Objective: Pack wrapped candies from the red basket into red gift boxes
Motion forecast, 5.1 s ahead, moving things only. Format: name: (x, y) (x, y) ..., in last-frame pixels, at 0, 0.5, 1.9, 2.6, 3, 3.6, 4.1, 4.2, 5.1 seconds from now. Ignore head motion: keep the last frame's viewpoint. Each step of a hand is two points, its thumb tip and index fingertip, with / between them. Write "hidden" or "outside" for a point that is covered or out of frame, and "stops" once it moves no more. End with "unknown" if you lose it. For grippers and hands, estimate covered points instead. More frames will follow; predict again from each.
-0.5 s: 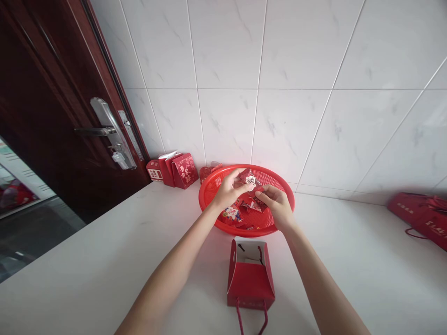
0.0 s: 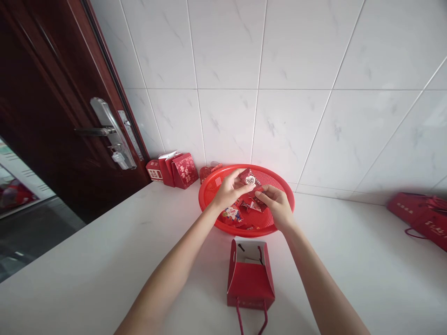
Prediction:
red candy packet with white heart: (250, 181) (250, 182) (252, 183) (252, 183) (251, 184) (251, 184) (254, 184) (253, 180) (245, 171)
left hand: (256, 186)/(252, 176) (255, 193)/(251, 172) (255, 195)/(253, 171) (254, 195)/(252, 171) (253, 195)/(251, 171) (253, 196)/(252, 172) (254, 196)/(253, 168) (254, 195)/(254, 161) (252, 191)/(246, 152)
right hand: (255, 190)/(257, 196) (254, 189)/(257, 196) (259, 185)/(260, 193) (259, 186)/(260, 194) (260, 186)/(260, 193) (260, 185)/(261, 192) (263, 186)/(263, 195) (264, 185)/(265, 195) (258, 191)/(258, 189)

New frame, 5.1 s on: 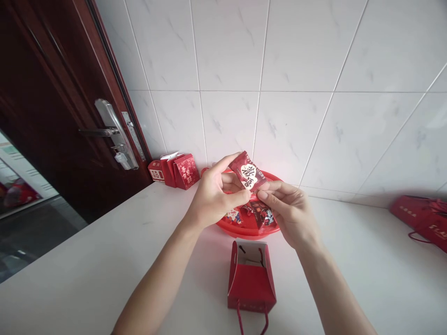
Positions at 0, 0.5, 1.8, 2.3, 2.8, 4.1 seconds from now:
red candy packet with white heart: (247, 173) (240, 167) (246, 174) (247, 174) stops
left hand: (254, 193)/(248, 154) (250, 184)/(239, 149) (250, 179)/(249, 157) (256, 187)/(248, 156) (255, 191)/(246, 155) (256, 194)/(247, 156)
right hand: (260, 192)/(260, 191) (253, 195)/(250, 197) (260, 190)/(257, 198) stops

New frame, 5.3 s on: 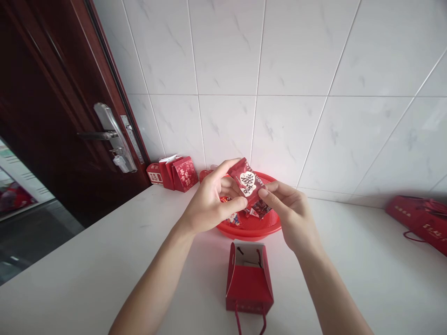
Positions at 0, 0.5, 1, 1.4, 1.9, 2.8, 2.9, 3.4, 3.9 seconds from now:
red candy packet with white heart: (247, 181) (247, 181) (248, 181) (248, 180) (247, 181) (259, 198) (261, 197) (263, 190) (283, 183)
left hand: (249, 201)/(244, 160) (253, 202)/(246, 161) (253, 201)/(246, 161) (256, 190)/(249, 162) (251, 179)/(246, 162) (265, 189)/(269, 196) (263, 188)/(268, 191) (251, 183)/(253, 176) (236, 222)/(232, 211)
right hand: (259, 188)/(259, 200) (259, 187)/(259, 200) (260, 187)/(260, 201) (260, 187)/(260, 200) (261, 186)/(262, 199) (265, 180)/(262, 188) (260, 183)/(258, 190) (261, 187)/(263, 197) (280, 178)/(277, 184)

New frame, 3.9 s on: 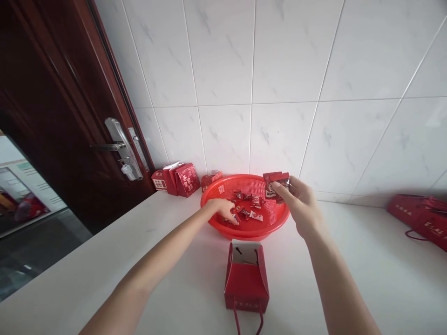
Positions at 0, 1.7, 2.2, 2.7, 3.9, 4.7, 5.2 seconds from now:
red candy packet with white heart: (276, 185) (290, 180) (292, 178) (297, 178) (292, 186) (281, 191) (276, 205)
small dark red wrapped candy: hidden hidden hidden hidden hidden (244, 202) (232, 195)
left hand: (236, 224)/(232, 214) (235, 193)/(235, 190) (241, 209)/(246, 208) (259, 205)/(254, 207) (249, 192)/(246, 189) (252, 216)/(241, 212) (239, 201)/(240, 200)
right hand: (272, 180)/(271, 186) (287, 175)/(283, 178) (288, 173)/(284, 178) (294, 174)/(290, 180) (287, 176)/(284, 183) (274, 182)/(272, 187) (270, 196)/(271, 201)

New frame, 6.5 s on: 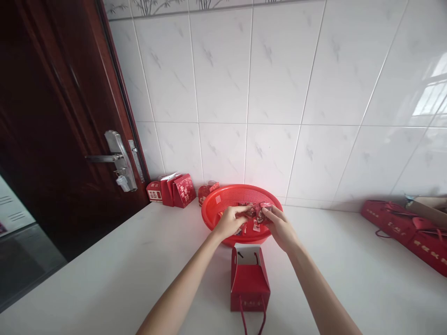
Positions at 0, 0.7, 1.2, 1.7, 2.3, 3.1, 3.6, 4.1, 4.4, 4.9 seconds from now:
red candy packet with white heart: (262, 213) (264, 213) (270, 212) (270, 212) (270, 212) (267, 214) (264, 214) (266, 213) (268, 214) (275, 209)
red sachet with pink and cream label: (240, 229) (240, 229) (240, 226) (240, 223) (241, 219) (248, 206) (246, 214) (249, 203) (248, 214) (250, 205)
left hand: (251, 217)/(257, 209) (229, 219)/(239, 216) (234, 237)/(245, 223) unknown
right hand: (262, 206)/(258, 209) (263, 207)/(261, 211) (270, 203)/(269, 204) (270, 204)/(269, 205) (270, 203)/(269, 205) (266, 206)/(263, 207) (263, 208)/(259, 211) (265, 205)/(261, 207) (265, 208)/(262, 211) (274, 202)/(267, 202)

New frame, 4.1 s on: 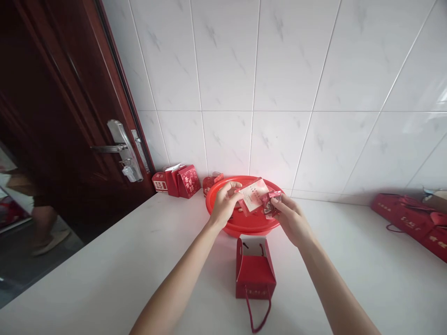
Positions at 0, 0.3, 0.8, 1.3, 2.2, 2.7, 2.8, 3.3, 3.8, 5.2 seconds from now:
red candy packet with white heart: (272, 205) (275, 206) (283, 201) (281, 202) (288, 203) (281, 211) (281, 211) (278, 214) (277, 217) (286, 209)
red sachet with pink and cream label: (255, 195) (255, 206) (256, 197) (255, 195) (251, 215) (252, 222) (252, 223) (252, 225) (250, 225) (260, 224)
left hand: (243, 194)/(241, 188) (253, 198)/(250, 204) (254, 192)/(236, 205) (253, 193)/(252, 194) (248, 190)/(251, 195) (252, 194)/(253, 202) (253, 194)/(254, 202) (254, 196)/(255, 203) (253, 196)/(255, 204) (262, 213)/(261, 200)
right hand: (272, 197)/(267, 199) (272, 200)/(268, 203) (282, 193)/(274, 194) (277, 196)/(273, 200) (283, 196)/(280, 200) (272, 204)/(271, 205) (271, 208)/(272, 207) (263, 207)/(264, 208) (258, 223)/(263, 218) (266, 217)/(268, 208)

